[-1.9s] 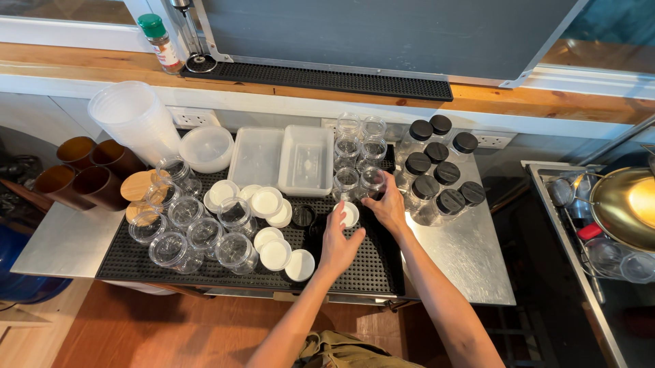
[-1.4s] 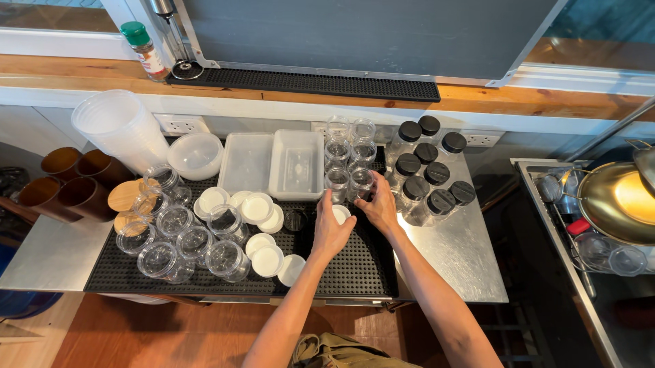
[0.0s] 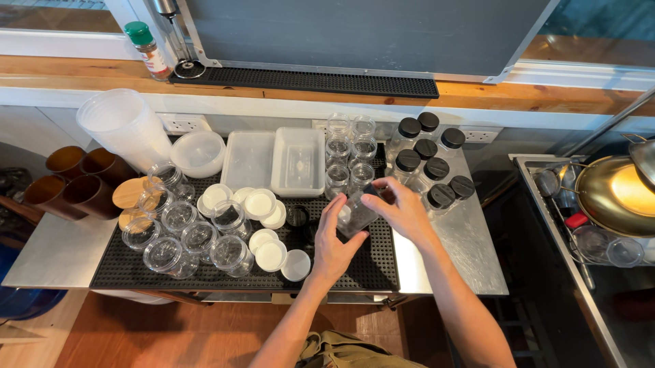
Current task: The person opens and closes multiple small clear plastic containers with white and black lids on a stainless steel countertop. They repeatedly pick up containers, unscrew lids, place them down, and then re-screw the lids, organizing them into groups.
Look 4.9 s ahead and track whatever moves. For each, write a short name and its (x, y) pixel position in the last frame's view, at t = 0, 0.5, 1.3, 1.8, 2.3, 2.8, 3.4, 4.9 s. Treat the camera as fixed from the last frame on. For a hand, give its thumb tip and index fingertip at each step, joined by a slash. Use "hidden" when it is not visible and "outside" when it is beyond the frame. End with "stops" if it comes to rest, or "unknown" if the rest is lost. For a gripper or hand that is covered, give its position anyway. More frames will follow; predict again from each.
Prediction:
small clear plastic jar: (355, 215) (335, 223) (331, 221) (329, 221) stops
black screw lid: (370, 200) (342, 217) (351, 213) (349, 212) (341, 215) (341, 212) (344, 214) (346, 208)
left hand: (365, 235)/(343, 197) (341, 235)/(324, 212) (309, 217)/(317, 213) (304, 218)/(311, 213) stops
right hand: (364, 197)/(374, 186) (351, 200)/(353, 207) (346, 227)/(343, 195) (344, 217)/(343, 197) (341, 225)/(341, 183) (347, 235)/(336, 190) (351, 235)/(333, 208) (345, 216)/(334, 190)

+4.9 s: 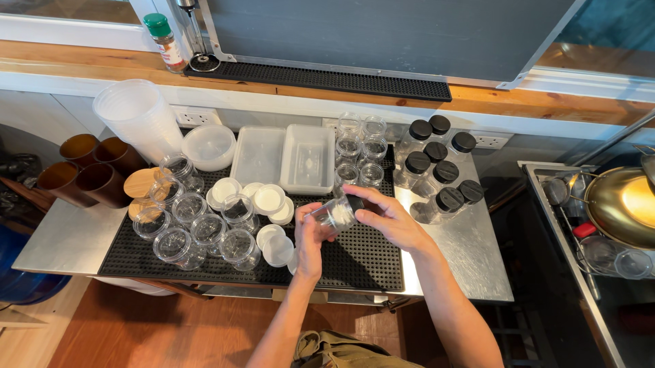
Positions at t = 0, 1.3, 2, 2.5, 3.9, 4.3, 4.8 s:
small clear plastic jar: (334, 216) (316, 196) (337, 201) (378, 205) (380, 199) stops
black screw lid: (356, 206) hidden hidden hidden (325, 231) stops
white round lid: hidden (349, 212) (349, 212) (351, 212) (304, 222) (302, 225) (297, 223)
left hand: (309, 215)/(320, 206) (324, 214)/(301, 181) (340, 220)/(324, 185) (354, 228)/(350, 202) (312, 235)/(291, 208) (313, 235)/(293, 209) (401, 240)/(404, 208)
right hand: (356, 215)/(345, 188) (315, 240)/(325, 229) (356, 221)/(357, 188) (376, 219)/(389, 190) (430, 215)/(449, 196) (430, 212)/(451, 201) (429, 212)/(448, 206)

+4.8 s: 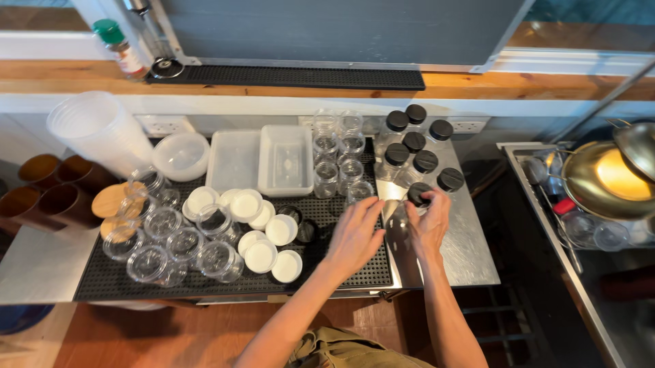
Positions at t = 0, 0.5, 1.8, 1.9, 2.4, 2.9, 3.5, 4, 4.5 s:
clear jar with black lid: (417, 199) (421, 207) (301, 223) (296, 227) (287, 228) (293, 227) (297, 224) (303, 221) (306, 220)
left hand: (380, 233)/(380, 202) (422, 220)/(411, 187) (315, 237)/(290, 206) (313, 237)/(286, 210) (305, 239)/(278, 211) (310, 240)/(285, 210) (315, 236)/(290, 208) (322, 234)/(295, 205) (321, 234)/(297, 204)
right hand: (406, 202)/(425, 195) (407, 211)/(430, 200) (300, 244)/(306, 183) (302, 245)/(295, 185) (290, 246)/(283, 189) (293, 246)/(285, 182) (301, 249)/(293, 182) (306, 249)/(301, 179) (307, 240)/(313, 171)

